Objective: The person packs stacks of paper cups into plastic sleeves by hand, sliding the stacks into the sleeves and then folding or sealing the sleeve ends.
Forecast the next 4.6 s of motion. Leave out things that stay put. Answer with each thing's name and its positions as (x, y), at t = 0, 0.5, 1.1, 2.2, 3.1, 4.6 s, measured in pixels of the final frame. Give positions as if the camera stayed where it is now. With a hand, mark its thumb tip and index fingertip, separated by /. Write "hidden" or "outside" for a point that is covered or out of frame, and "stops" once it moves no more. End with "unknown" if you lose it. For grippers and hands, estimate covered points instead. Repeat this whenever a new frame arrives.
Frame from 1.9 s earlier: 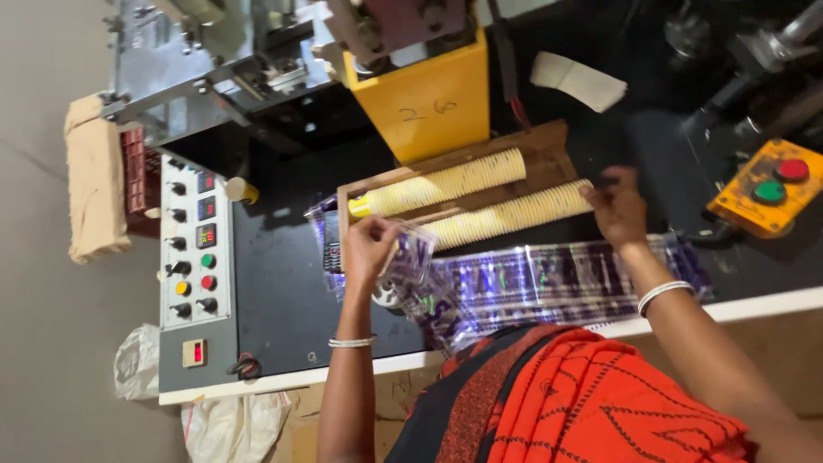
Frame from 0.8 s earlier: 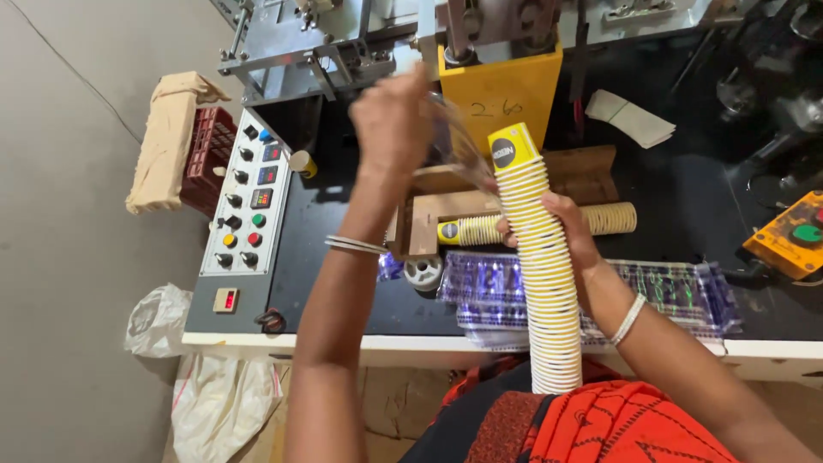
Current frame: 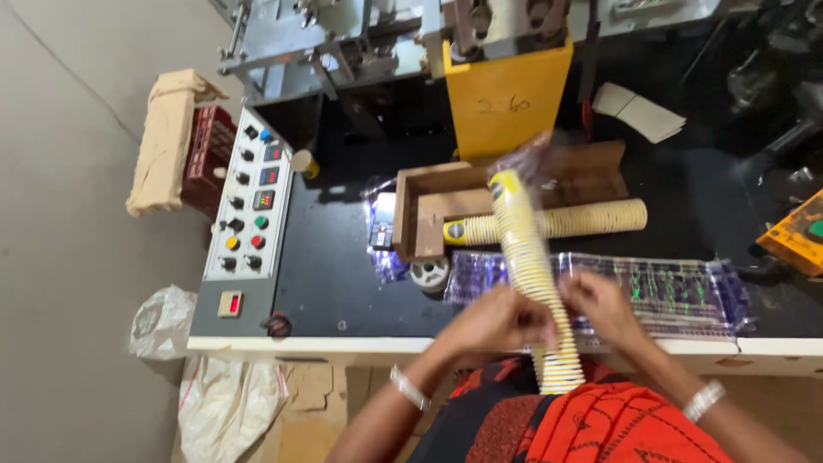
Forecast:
long stack of yellow paper cups: (532, 283) (535, 233) (596, 341) (716, 368) (597, 298) (570, 311)
clear plastic sleeve with purple print: (525, 238) (529, 228) (606, 329) (720, 353) (614, 295) (575, 302)
left hand: (544, 339)/(546, 336) (599, 283)/(588, 271) (506, 249)/(543, 225) (632, 337)/(642, 354) (661, 251)/(684, 242) (579, 253)/(586, 238)
right hand: (563, 290)/(556, 291) (594, 312)/(579, 291) (666, 270)/(659, 266) (806, 304)/(779, 264) (741, 277)/(729, 246) (588, 275)/(594, 233)

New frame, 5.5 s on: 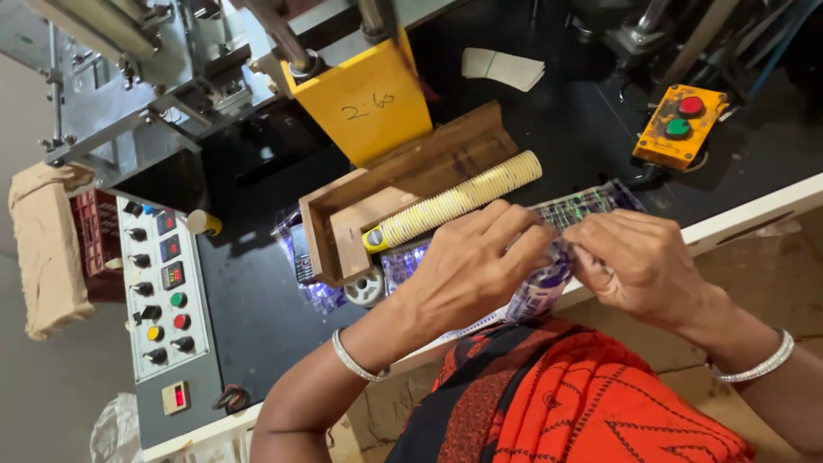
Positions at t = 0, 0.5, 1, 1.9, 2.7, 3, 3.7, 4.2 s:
long stack of yellow paper cups: (540, 286) (531, 271) (565, 268) hidden hidden hidden hidden hidden
clear plastic sleeve with purple print: (543, 280) (535, 268) (569, 268) hidden hidden hidden hidden hidden
long stack of yellow paper cups: (453, 203) (453, 203) (453, 203) (453, 203) (429, 173) (412, 185) (405, 173) (405, 173)
short stack of yellow paper cups: hidden hidden hidden hidden hidden hidden (505, 183) (402, 228)
pile of purple printed plastic sleeves: (556, 216) (556, 216) (556, 216) (556, 216) (556, 216) (556, 216) (556, 216) (533, 232)
left hand: (536, 260)/(541, 241) (505, 268)/(510, 256) (559, 319)/(560, 255) (418, 275)/(419, 261) (388, 221)/(357, 189) (450, 204)/(443, 164) (490, 211)/(490, 165) (433, 260)/(438, 227)
right hand: (574, 244)/(571, 234) (568, 254)/(564, 244) (564, 283)/(571, 225) (773, 110)/(778, 118) (525, 149)/(545, 126) (500, 167)/(506, 144) (514, 195)/(520, 189) (593, 219)/(605, 187)

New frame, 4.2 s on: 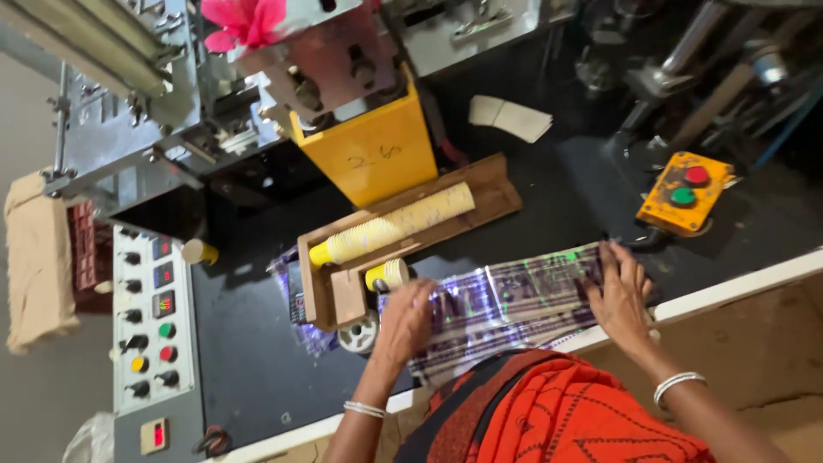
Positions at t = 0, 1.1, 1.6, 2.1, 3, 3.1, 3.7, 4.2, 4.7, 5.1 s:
pile of purple printed plastic sleeves: (514, 302) (544, 319) (534, 325) (523, 318) (503, 325) (506, 319) (492, 310) (490, 315) (483, 317) (478, 317)
left hand: (421, 304)/(428, 273) (522, 340)/(522, 293) (519, 337)/(517, 288) (507, 299)/(508, 272) (503, 290)/(511, 289) (503, 289)/(507, 289) (573, 335)/(591, 311) (561, 299)/(566, 273) (553, 295)/(551, 274) (558, 302)/(566, 283)
right hand: (583, 279)/(597, 248) (601, 278)/(601, 273) (588, 294)/(595, 285) (586, 287)/(585, 286) (571, 288)/(571, 277) (572, 282)/(572, 267) (613, 295)/(610, 286) (604, 294)/(602, 290) (603, 313)/(598, 305) (602, 307)/(609, 281)

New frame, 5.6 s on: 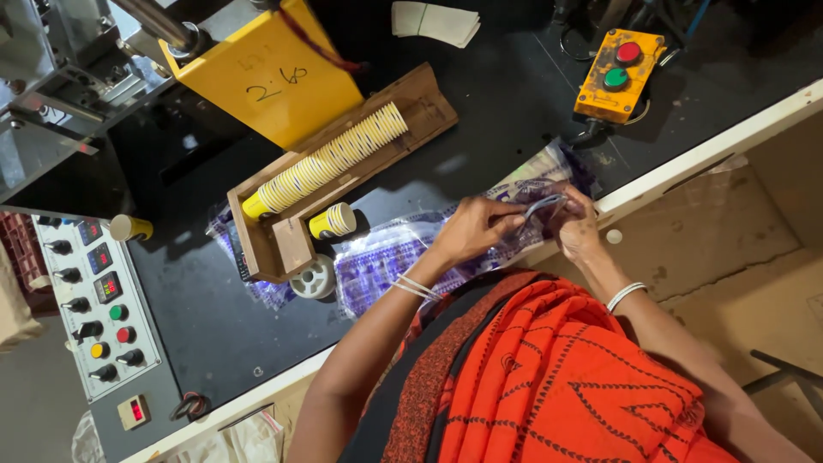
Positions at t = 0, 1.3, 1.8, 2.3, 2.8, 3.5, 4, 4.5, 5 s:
pile of purple printed plastic sleeves: (435, 244) (430, 250) (459, 243) (490, 235) (490, 235) (488, 241) (497, 234) (503, 206) (448, 195)
thin bunch of purple printed plastic sleeves: hidden (488, 237) (470, 238) (499, 283) (460, 193) (438, 189) (438, 189) (438, 189) hidden
left hand: (523, 221)/(524, 208) (528, 214)/(518, 203) (447, 232)/(430, 202) (418, 296)/(424, 279) (376, 232)/(367, 230) (389, 284)/(379, 282) (437, 265)/(419, 243) (415, 297)/(415, 282) (391, 251)/(366, 247)
right hand: (544, 210)/(544, 193) (561, 211)/(555, 201) (555, 216)/(563, 208) (612, 276)/(619, 280) (563, 147)/(565, 130) (567, 186)/(586, 162) (584, 195)/(591, 190) (597, 138)/(597, 124) (542, 137)/(549, 113)

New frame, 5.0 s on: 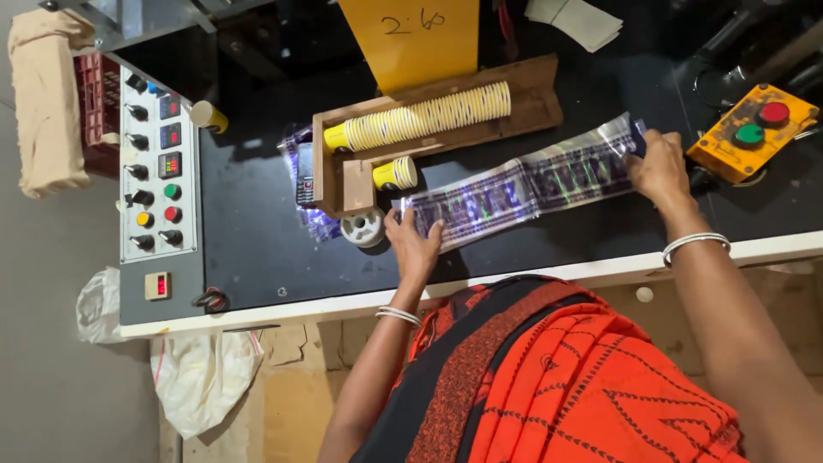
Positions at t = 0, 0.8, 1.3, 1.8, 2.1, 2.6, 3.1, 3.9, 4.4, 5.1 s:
long stack of yellow paper cups: (418, 118) (418, 118) (418, 118) (418, 118) (418, 118) (418, 118) (418, 118) (418, 118) (418, 118) (488, 213)
pile of purple printed plastic sleeves: (525, 186) (510, 228) (520, 231) (496, 295) stops
clear plastic sleeve with purple print: hidden hidden (514, 230) (526, 233) (535, 233) (529, 231) (513, 236) (505, 246) (427, 223) (416, 184)
left hand: (438, 222)/(414, 210) (487, 253)/(484, 217) (537, 247)/(528, 206) (555, 213)/(552, 182) (546, 206)/(550, 202) (529, 196)/(531, 190) (524, 216)/(520, 213) (505, 218)/(506, 215) (362, 172)/(361, 175) (403, 114)/(397, 115)
right hand: (628, 161)/(646, 139) (598, 225)/(621, 187) (609, 238)/(612, 235) (587, 231)/(588, 235) (571, 230)/(578, 238) (575, 221)/(595, 180) (523, 233)/(529, 237) (526, 224)/(525, 213) (489, 228)/(490, 228) (505, 164)/(469, 151)

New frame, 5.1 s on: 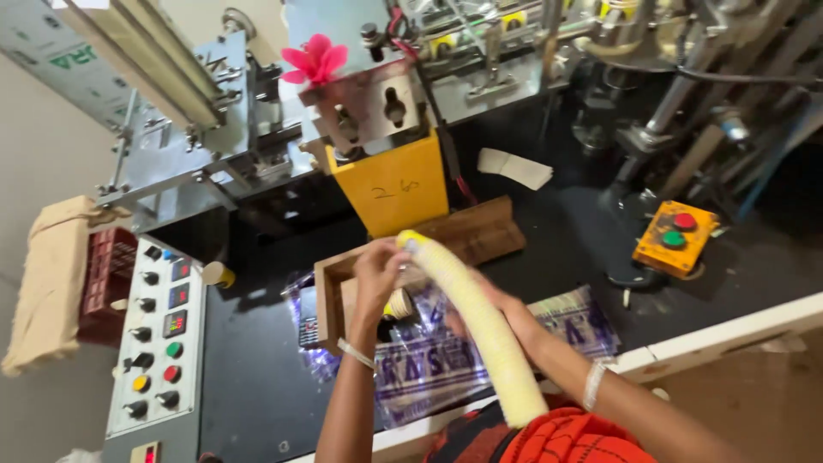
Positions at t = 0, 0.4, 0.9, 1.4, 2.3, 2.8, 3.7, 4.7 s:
long stack of yellow paper cups: (482, 322) (517, 321) (509, 337) (513, 325) (556, 365) (600, 341) (629, 374) (539, 360)
clear plastic sleeve with purple print: (418, 306) (434, 260) (493, 242) (508, 299) (560, 357) (610, 331) (633, 360) (540, 353)
left hand: (402, 251)/(397, 252) (417, 213)/(415, 208) (483, 250)/(485, 243) (498, 379)/(510, 374) (542, 291)/(542, 287) (559, 329)/(563, 321) (578, 375)/(570, 383) (587, 330)/(591, 310)
right hand: (488, 280)/(458, 274) (508, 250)/(470, 249) (501, 248)/(480, 242) (548, 365)/(549, 362) (632, 345)/(617, 333) (652, 284)/(655, 277) (656, 313)/(650, 295) (607, 311)/(594, 299)

